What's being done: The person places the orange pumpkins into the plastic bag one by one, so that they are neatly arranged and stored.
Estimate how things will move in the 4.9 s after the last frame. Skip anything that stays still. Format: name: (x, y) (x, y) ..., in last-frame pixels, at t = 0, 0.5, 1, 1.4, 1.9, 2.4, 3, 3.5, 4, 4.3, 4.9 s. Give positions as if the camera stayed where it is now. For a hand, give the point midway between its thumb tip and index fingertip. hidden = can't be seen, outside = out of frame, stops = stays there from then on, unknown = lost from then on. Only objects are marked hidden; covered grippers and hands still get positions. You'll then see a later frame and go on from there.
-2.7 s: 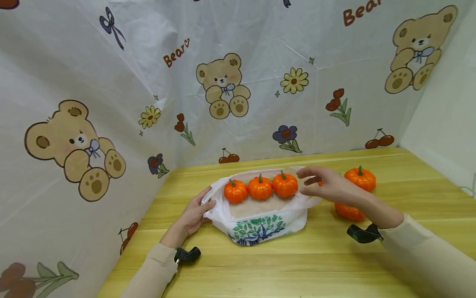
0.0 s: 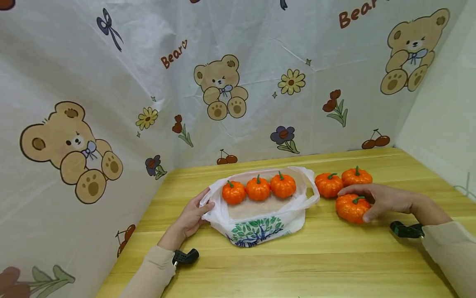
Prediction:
small orange pumpkin: (353, 209) (346, 202) (326, 192) (322, 188) (296, 185) (270, 188) (244, 198) (236, 206) (235, 212) stops
right hand: (356, 207) (348, 198) (328, 189) (323, 185) (295, 181) (268, 186) (242, 198) (235, 206) (235, 214) (235, 214) (240, 208)

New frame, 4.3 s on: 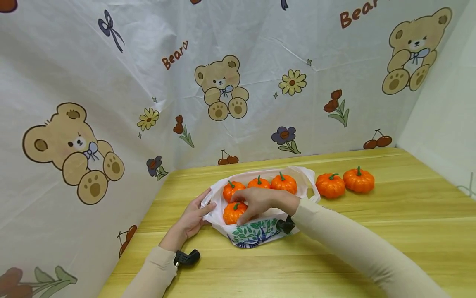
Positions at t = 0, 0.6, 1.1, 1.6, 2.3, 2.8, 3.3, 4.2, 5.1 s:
small orange pumpkin: (358, 181) (358, 181) (358, 181) (358, 181) (358, 181) (358, 181) (358, 181) (358, 180) (363, 171)
right hand: (236, 214) (241, 209) (255, 204) (273, 201) (313, 191) (346, 177) (363, 168) (362, 177) (365, 169)

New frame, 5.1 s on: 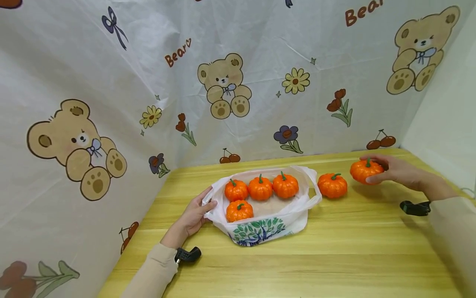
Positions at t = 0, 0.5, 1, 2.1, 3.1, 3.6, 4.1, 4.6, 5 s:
small orange pumpkin: (367, 171) (348, 165) (321, 171) (278, 191) (267, 210) stops
right hand: (368, 170) (349, 164) (324, 171) (281, 189) (281, 205) (279, 205) (284, 193) (304, 180) (326, 169)

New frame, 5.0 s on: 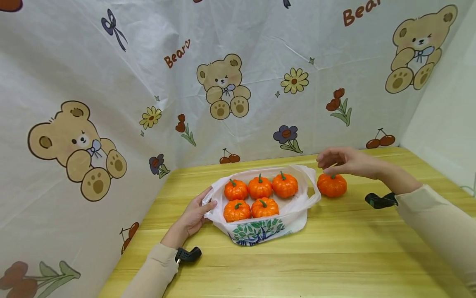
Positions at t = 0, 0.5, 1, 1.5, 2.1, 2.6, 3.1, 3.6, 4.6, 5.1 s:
small orange pumpkin: (332, 185) (332, 185) (331, 183) (333, 175) (316, 161) (291, 175) (284, 193) (287, 196) (290, 203) (290, 203)
right hand: (325, 169) (338, 171) (334, 181) (335, 175) (317, 161) (294, 175) (286, 192) (288, 194) (293, 202) (294, 202)

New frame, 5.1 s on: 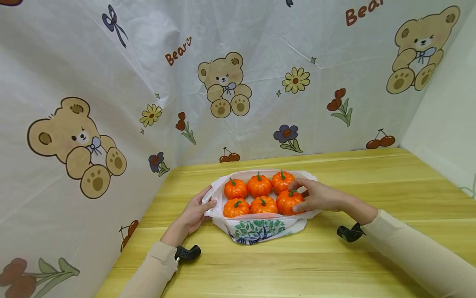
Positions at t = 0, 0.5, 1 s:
right hand: (294, 201) (295, 200) (300, 191)

